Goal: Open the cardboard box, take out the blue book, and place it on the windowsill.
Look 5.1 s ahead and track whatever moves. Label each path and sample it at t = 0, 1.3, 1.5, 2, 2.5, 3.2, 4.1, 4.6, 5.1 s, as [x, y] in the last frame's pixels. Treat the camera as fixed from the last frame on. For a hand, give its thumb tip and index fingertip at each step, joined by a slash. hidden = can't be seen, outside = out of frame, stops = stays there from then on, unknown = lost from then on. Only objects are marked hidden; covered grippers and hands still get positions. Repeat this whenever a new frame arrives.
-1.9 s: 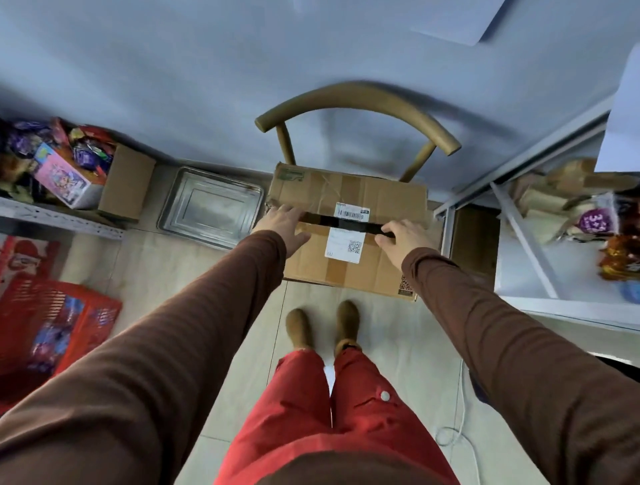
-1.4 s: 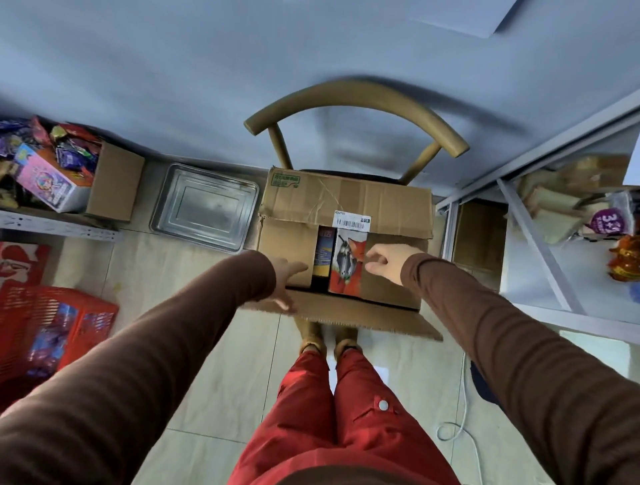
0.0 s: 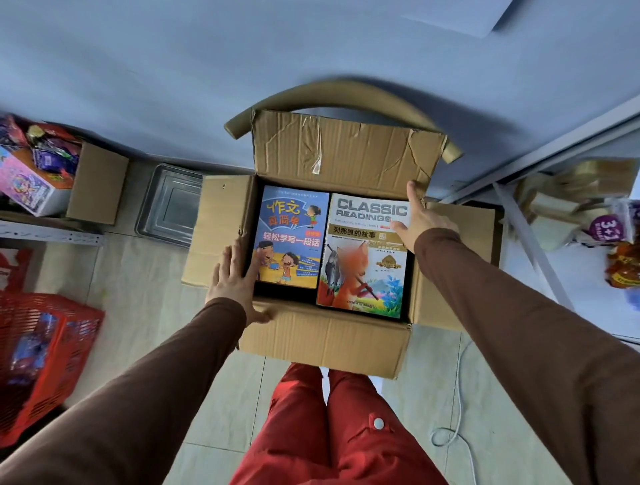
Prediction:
stack of books with blue cartoon cover: [290, 238] [297, 219] [295, 218] [292, 221] [267, 237] hidden hidden hidden hidden
left hand: [272, 316]/[256, 246] [283, 237]/[278, 238] [286, 238]/[280, 237] [292, 246]/[274, 236] [274, 250]/[271, 247] outside unknown
right hand: [395, 219]/[414, 181] [318, 247]/[325, 223] [316, 247]/[327, 223] [314, 245]/[328, 224] [295, 245]/[319, 230] outside unknown

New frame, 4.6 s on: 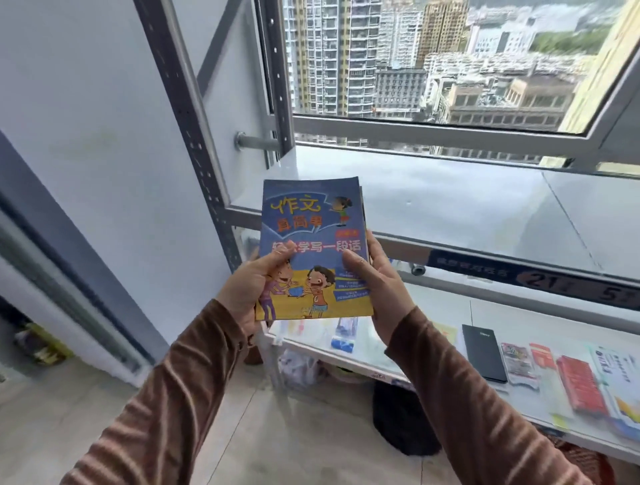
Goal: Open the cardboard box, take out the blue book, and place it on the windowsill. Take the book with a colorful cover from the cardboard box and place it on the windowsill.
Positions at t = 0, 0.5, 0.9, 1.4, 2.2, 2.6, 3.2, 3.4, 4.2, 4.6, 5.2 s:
stack of books with blue cartoon cover: [313, 249] [319, 165] [327, 157] [332, 160] [317, 146] stops
left hand: [293, 249]/[297, 248] [295, 163]/[296, 155] [302, 158]/[297, 130] [304, 181]/[302, 152] [295, 143]/[296, 144] [296, 142]/[293, 143] [305, 133]/[304, 122] [338, 150]/[344, 140] outside unknown
right hand: [342, 256]/[350, 230] [327, 171]/[349, 147] [339, 166]/[352, 136] [322, 165]/[340, 160] [311, 140]/[317, 149] [316, 137]/[318, 146] [340, 149]/[352, 145] [375, 166]/[386, 160] outside unknown

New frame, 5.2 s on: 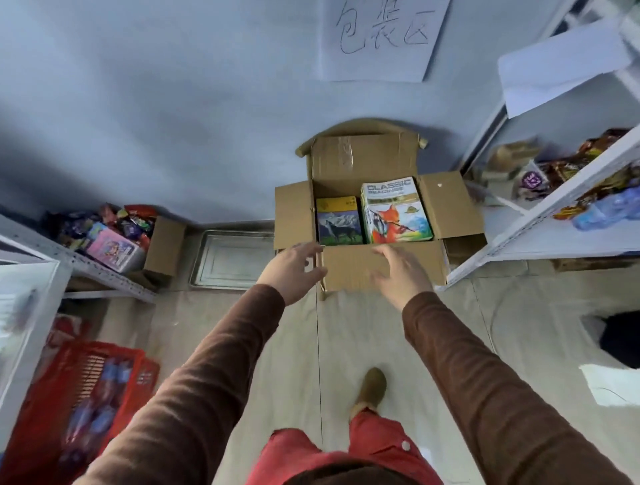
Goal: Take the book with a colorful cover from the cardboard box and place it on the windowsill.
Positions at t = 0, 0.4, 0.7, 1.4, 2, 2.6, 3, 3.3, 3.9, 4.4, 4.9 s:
stack of books with colorful fox cover: [396, 211] [396, 211] [396, 211] [392, 217] [392, 210] [342, 177] [190, 260] outside hidden hidden hidden
left hand: [326, 267]/[323, 250] [372, 224]/[363, 213] [376, 213]/[363, 211] [385, 220]/[367, 234] [388, 208]/[373, 216] [340, 178]/[325, 186] [176, 283]/[166, 277] outside unknown
right hand: [368, 272]/[374, 252] [406, 221]/[408, 209] [405, 212]/[410, 200] [406, 215]/[417, 217] [399, 215]/[405, 218] [356, 169]/[353, 182] [214, 240]/[209, 236] outside unknown

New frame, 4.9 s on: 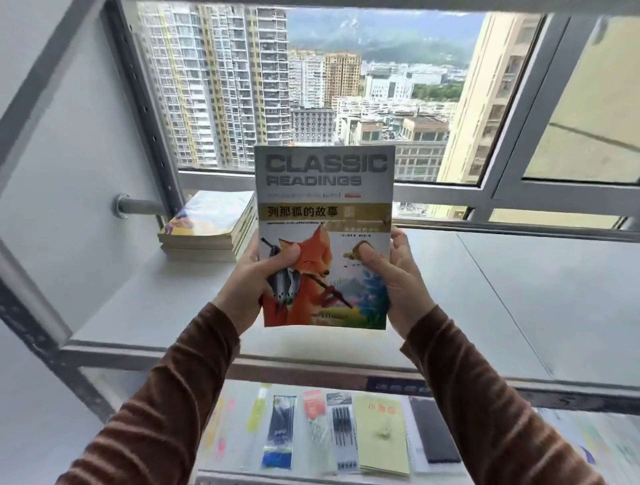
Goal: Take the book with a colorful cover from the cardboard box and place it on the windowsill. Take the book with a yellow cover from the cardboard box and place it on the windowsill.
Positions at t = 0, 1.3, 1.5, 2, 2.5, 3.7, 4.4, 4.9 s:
stack of books with colorful fox cover: [324, 237] [302, 223] [301, 225] [302, 226] [292, 222] stops
left hand: [300, 253]/[295, 237] [270, 234]/[272, 235] [268, 237]/[274, 235] [269, 232]/[259, 217] [359, 255]/[363, 238] unknown
right hand: [356, 251]/[368, 231] [316, 230]/[313, 234] [313, 229]/[311, 234] [320, 227]/[336, 235] [418, 284]/[429, 269] unknown

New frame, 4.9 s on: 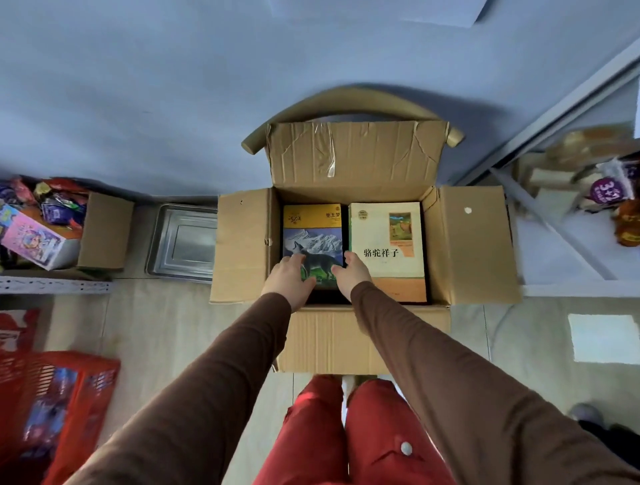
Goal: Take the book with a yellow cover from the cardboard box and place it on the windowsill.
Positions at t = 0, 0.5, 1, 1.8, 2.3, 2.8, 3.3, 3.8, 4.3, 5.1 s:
stack of books with yellow wolf cover: [313, 246] [313, 243] [310, 245] [328, 236] [334, 232] [290, 252] outside hidden hidden hidden
left hand: [314, 276]/[302, 255] [310, 264]/[295, 241] [310, 266]/[290, 242] [320, 237]/[305, 241] [269, 223]/[315, 224] [305, 281]/[294, 292] outside unknown
right hand: [333, 266]/[345, 253] [325, 256]/[336, 253] [318, 250]/[332, 256] [334, 236]/[333, 236] [356, 227]/[344, 226] [319, 241]/[307, 238] outside unknown

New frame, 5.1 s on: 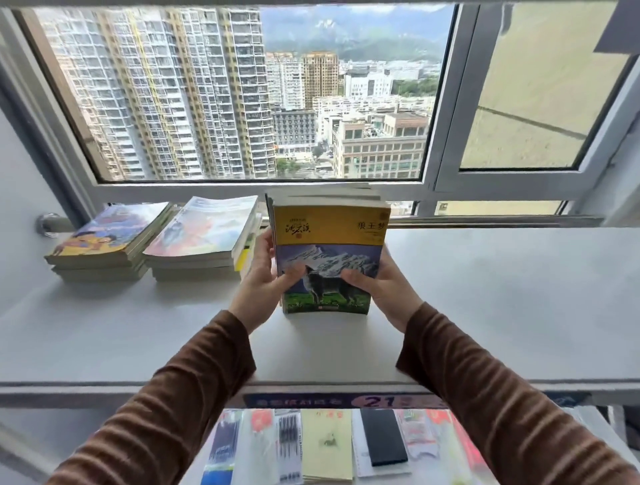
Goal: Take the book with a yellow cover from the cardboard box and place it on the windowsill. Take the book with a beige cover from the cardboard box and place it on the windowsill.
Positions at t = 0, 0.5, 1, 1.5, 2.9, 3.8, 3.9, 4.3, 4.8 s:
stack of books with yellow wolf cover: [327, 253] [327, 248] [302, 227] [304, 234] hidden hidden hidden hidden hidden
left hand: [304, 263]/[285, 229] [302, 284]/[280, 228] [279, 238]/[287, 234] [285, 241]/[284, 235] outside unknown
right hand: [341, 272]/[349, 238] [341, 290]/[347, 257] [312, 238]/[313, 240] [315, 238]/[330, 247] outside unknown

